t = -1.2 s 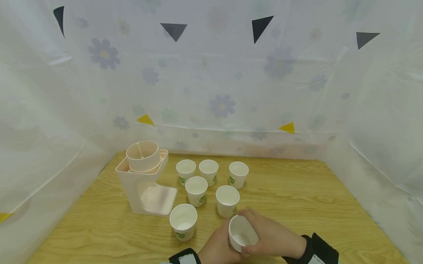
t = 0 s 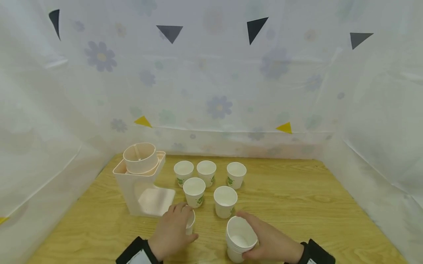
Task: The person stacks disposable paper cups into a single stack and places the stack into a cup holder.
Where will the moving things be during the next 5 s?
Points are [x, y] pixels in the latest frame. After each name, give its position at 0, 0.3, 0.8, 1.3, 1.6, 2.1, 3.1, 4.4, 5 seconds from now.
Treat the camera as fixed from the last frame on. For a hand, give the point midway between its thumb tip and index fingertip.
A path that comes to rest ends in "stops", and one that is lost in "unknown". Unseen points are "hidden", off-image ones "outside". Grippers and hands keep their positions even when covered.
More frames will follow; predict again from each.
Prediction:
stack of white paper cups: [241, 239] [241, 239] [241, 239] [241, 239] [240, 239] [240, 250] [240, 249] [242, 239] [240, 239]
white paper cup with green logo: [187, 222] [187, 221] [190, 222] [213, 215] [222, 207] [248, 219] [245, 228] [244, 232] hidden
left hand: [197, 225] [194, 220] [195, 219] [217, 211] [227, 204] [252, 216] [250, 227] [251, 236] [234, 199]

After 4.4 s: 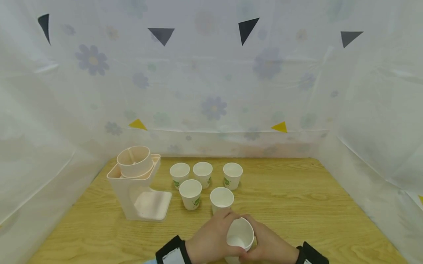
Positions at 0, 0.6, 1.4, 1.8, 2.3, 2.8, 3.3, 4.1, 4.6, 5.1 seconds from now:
stack of white paper cups: [239, 241] [237, 241] [237, 240] [237, 241] [236, 241] [235, 252] [237, 252] [239, 243] [239, 240] [237, 239]
white paper cup with green logo: [222, 199] [222, 199] [225, 203] [222, 200] [229, 197] [243, 220] [242, 230] [240, 232] [240, 232] hidden
left hand: [247, 237] [230, 200] [227, 201] [225, 193] [234, 191] [247, 215] [246, 226] [247, 230] [247, 232] [207, 193]

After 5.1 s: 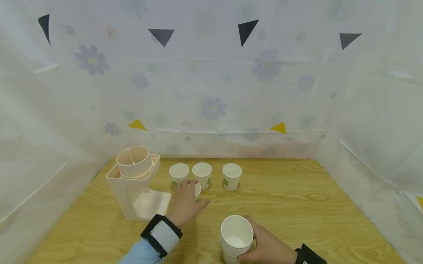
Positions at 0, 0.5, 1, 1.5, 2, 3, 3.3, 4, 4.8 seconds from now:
stack of white paper cups: [236, 240] [236, 239] [235, 235] [235, 227] [235, 225] [235, 235] [235, 235] [235, 234] [236, 228]
white paper cup with green logo: [194, 193] [192, 195] [193, 196] [201, 194] [218, 184] [242, 212] [241, 214] [240, 216] [240, 218]
left hand: [206, 194] [194, 190] [195, 191] [203, 186] [223, 178] [244, 207] [244, 208] [243, 210] [242, 216]
right hand: [236, 239] [236, 238] [235, 233] [235, 224] stops

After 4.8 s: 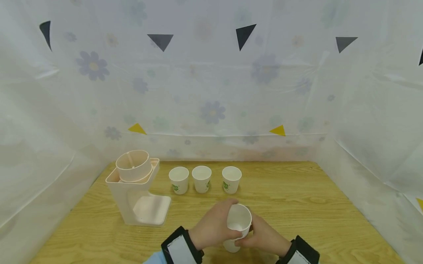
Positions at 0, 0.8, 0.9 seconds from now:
left hand: [242, 219] [214, 190] [205, 184]

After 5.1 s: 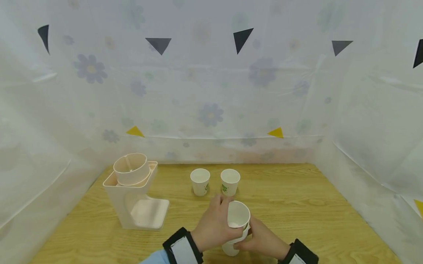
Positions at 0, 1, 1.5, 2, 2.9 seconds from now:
stack of white paper cups: [234, 239] [235, 234] [235, 231] stops
left hand: [240, 215] [241, 218] [243, 218] [239, 209] [208, 177]

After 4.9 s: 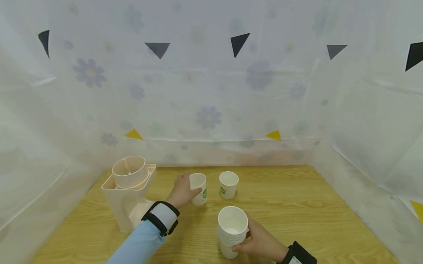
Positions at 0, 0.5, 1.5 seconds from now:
white paper cup with green logo: [198, 188] [211, 186] [233, 200]
left hand: [198, 181] [211, 178] [235, 195]

